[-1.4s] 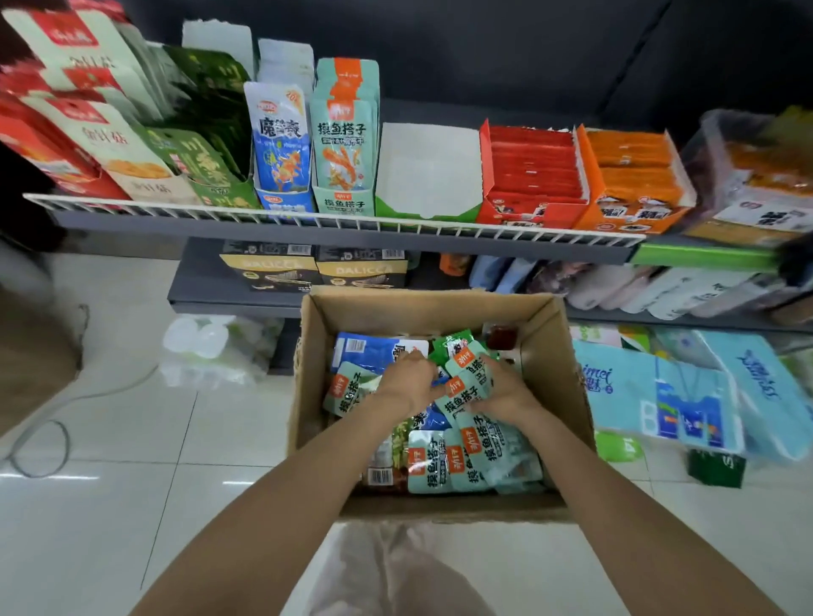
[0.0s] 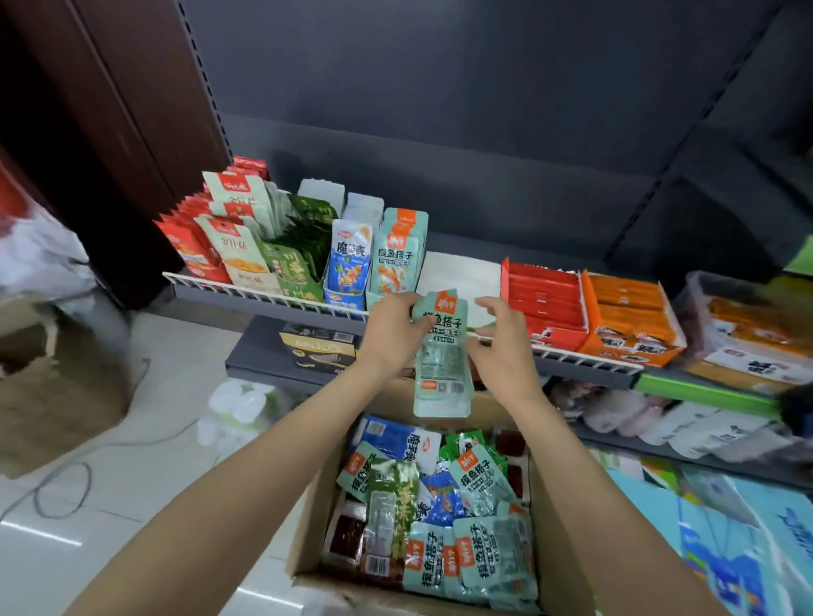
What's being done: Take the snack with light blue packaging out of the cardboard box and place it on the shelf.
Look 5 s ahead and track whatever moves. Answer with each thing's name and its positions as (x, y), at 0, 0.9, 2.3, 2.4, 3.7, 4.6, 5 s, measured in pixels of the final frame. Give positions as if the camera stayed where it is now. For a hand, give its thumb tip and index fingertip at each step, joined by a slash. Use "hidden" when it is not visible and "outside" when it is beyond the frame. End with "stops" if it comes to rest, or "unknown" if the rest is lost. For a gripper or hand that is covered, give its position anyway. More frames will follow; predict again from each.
light blue snack packets: (442, 354) (397, 238) (395, 266) (395, 266) (395, 266) hidden hidden
light blue snack packets: (480, 478) (480, 478) (474, 467) (474, 470) (436, 379) (393, 250) (388, 270)
left hand: (431, 314)/(429, 314) (374, 226)/(380, 208) (442, 471)/(439, 436) (444, 486)/(438, 445) (442, 352)/(434, 345) (371, 237)/(378, 217) (375, 234)/(384, 233)
right hand: (462, 332)/(467, 299) (406, 248)/(403, 236) (456, 506)/(485, 448) (457, 536)/(482, 456) (427, 386)/(432, 348) (396, 248)/(398, 235) (403, 255)/(408, 242)

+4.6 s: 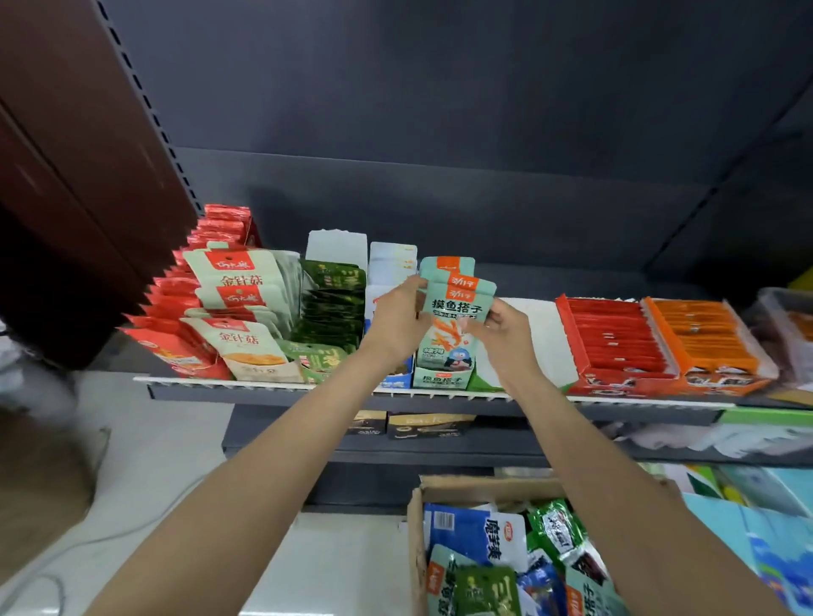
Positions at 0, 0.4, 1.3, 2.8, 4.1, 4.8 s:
light blue snack packets: (453, 320) (445, 342) (455, 338) hidden hidden hidden
light blue snack packets: (592, 597) (592, 597) (569, 584) (502, 375) (452, 340) (444, 337)
left hand: (428, 310)/(428, 281) (429, 303)/(435, 296) (565, 605)/(538, 590) (493, 350)/(470, 333) (435, 324)/(423, 322) (476, 391)/(485, 373)
right hand: (460, 320)/(460, 302) (463, 323)/(466, 304) outside/(583, 562) (533, 388)/(520, 364) (468, 344)/(465, 323) (511, 383)/(503, 364)

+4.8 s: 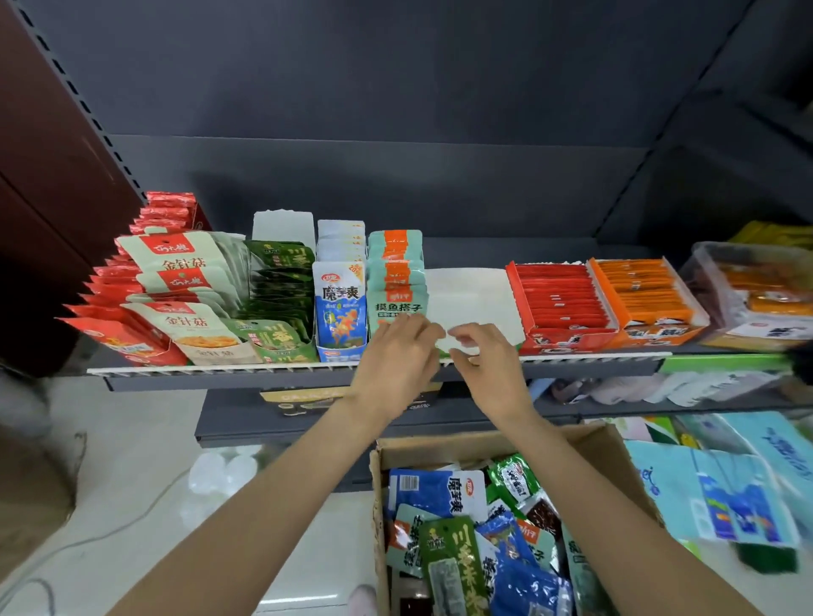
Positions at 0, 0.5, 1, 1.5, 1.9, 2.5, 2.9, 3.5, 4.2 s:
light blue snack packets: (584, 574) (584, 574) (548, 504) (573, 495) (530, 526) (466, 410) (408, 309) (407, 311) (406, 317)
left hand: (424, 358)/(432, 340) (514, 542)/(489, 491) (490, 519)/(484, 499) (542, 529)/(541, 521) (514, 479)/(512, 478) (453, 415)/(441, 412) (387, 295)/(383, 286) (399, 304)/(390, 282) (379, 311)/(391, 279)
right hand: (458, 348)/(450, 331) (556, 544)/(559, 490) (570, 506)/(556, 480) (602, 492)/(595, 475) (531, 516)/(530, 506) (478, 438)/(473, 401) (426, 316)/(421, 302) (407, 318)/(418, 291) (409, 325)/(418, 302)

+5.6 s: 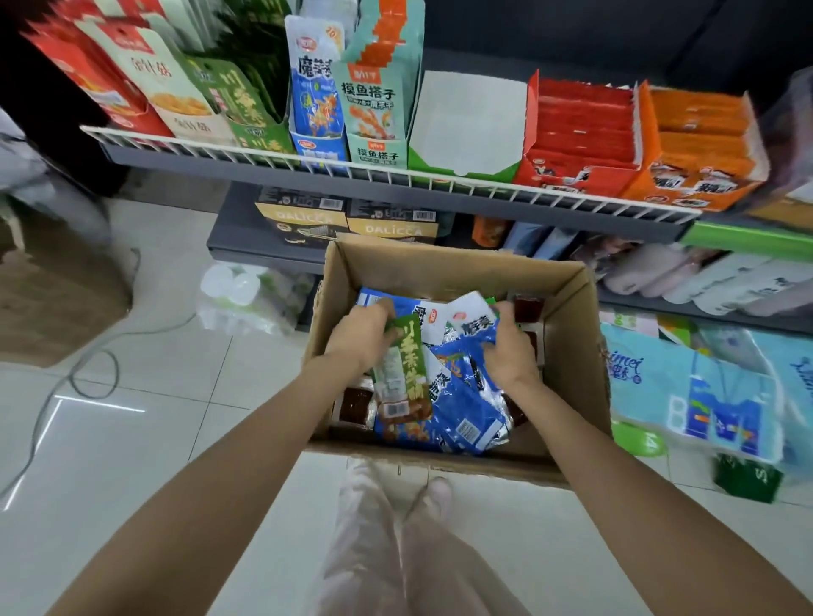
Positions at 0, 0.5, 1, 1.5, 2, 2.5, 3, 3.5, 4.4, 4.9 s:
dark green snack packet: (403, 368) (400, 225) (242, 83) (208, 40) (201, 37) (196, 34) (198, 35) (225, 46) outside (262, 34)
blue and white snack packet: (467, 333) (470, 237) (323, 45) (289, 60) (282, 64) (302, 72) (309, 87) stops
left hand: (397, 326)/(387, 313) (343, 211)/(391, 192) outside outside outside outside outside outside (190, 70)/(206, 32) (181, 65)/(211, 61)
right hand: (491, 340)/(491, 306) (444, 211)/(436, 213) (310, 46)/(303, 26) (286, 43)/(296, 55) (291, 69)/(287, 57) (288, 81)/(305, 64) (303, 78)/(317, 63) (209, 58)/(220, 37) outside/(238, 4) (242, 28)/(266, 33)

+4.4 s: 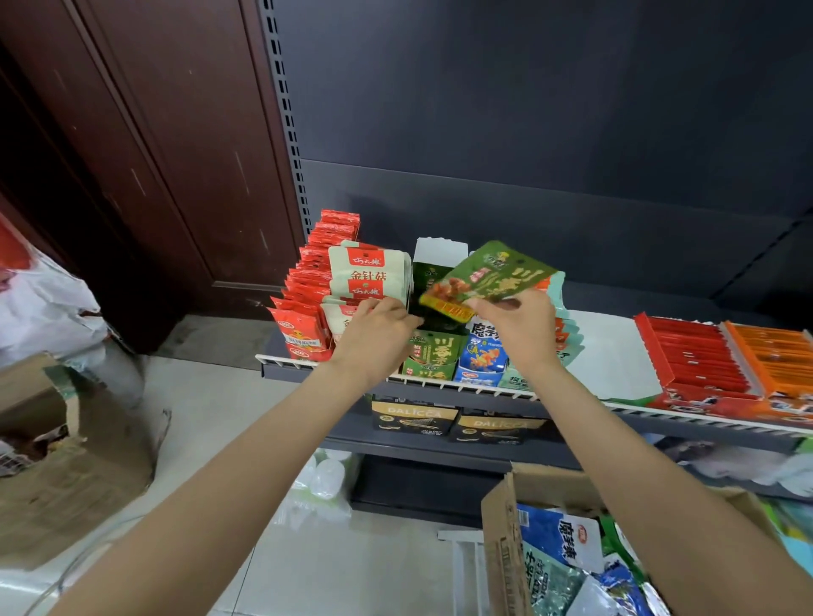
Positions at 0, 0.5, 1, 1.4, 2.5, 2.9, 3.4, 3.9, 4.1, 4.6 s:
dark green snack packet: (486, 279) (453, 300) (439, 316) (430, 319) (435, 313) stops
light blue snack packet: (550, 583) (550, 583) (550, 583) (550, 583) (550, 583) (550, 583) (550, 583) (575, 598) (586, 556) (610, 575)
blue and white snack packets: (602, 598) (602, 598) (602, 598) (602, 598) (602, 598) (602, 598) (602, 598) outside outside (621, 612)
left hand: (414, 338)/(424, 307) (408, 335)/(423, 326) (394, 337)/(423, 322) (391, 338)/(420, 324) (466, 351)/(465, 343) (605, 519)/(601, 498) (578, 609)/(563, 541) (563, 587)/(546, 548) (578, 568)/(551, 549) (598, 544)/(609, 551)
right hand: (469, 298)/(476, 303) (458, 307)/(467, 305) (455, 328)/(466, 327) (450, 315)/(444, 315) (506, 335)/(494, 333) (632, 511)/(614, 505) (625, 581)/(622, 535) (646, 593)/(647, 529) outside/(631, 550) (636, 607)/(616, 546)

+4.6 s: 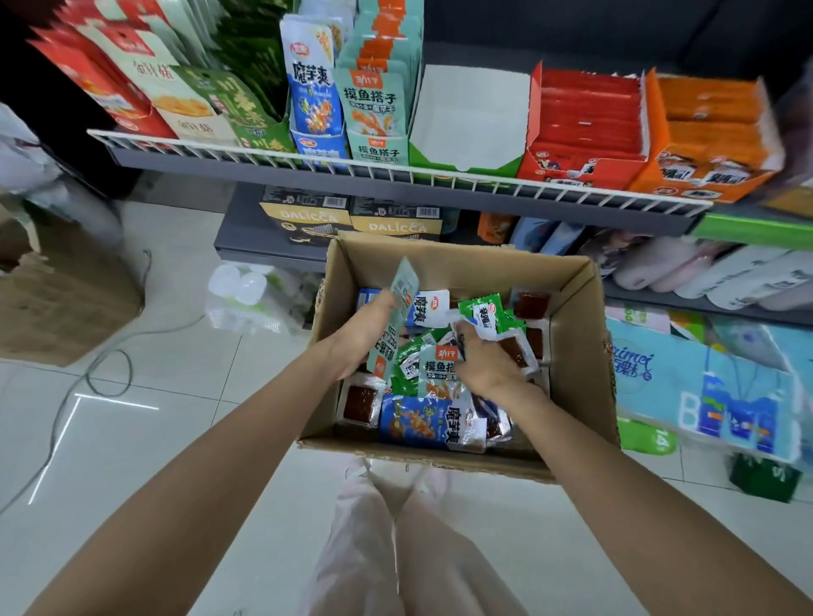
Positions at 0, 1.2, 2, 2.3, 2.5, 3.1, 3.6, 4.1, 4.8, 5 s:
light blue snack packet: (394, 318) (309, 70) (349, 67) (369, 92) (381, 112) (327, 72) (327, 72) hidden hidden hidden
blue and white snack packets: (473, 381) (363, 205) (269, 64) (272, 65) (277, 62) (291, 56) (330, 73) (313, 78) (315, 88) (317, 91)
left hand: (396, 296)/(415, 306) (305, 108)/(341, 119) (203, 8)/(202, 37) (208, 9)/(207, 36) (209, 9)/(211, 42) outside/(234, 27) (273, 46)/(283, 36) (258, 2)/outside outside/(297, 6) (267, 10)/(285, 22)
right hand: (457, 363)/(459, 320) (334, 103)/(348, 89) (378, 70)/(384, 68) (390, 99)/(402, 91) (391, 127)/(404, 118) outside (314, 31)/(329, 19) (303, 47)/(318, 29) (299, 44)/(322, 44) (302, 48)/(324, 52)

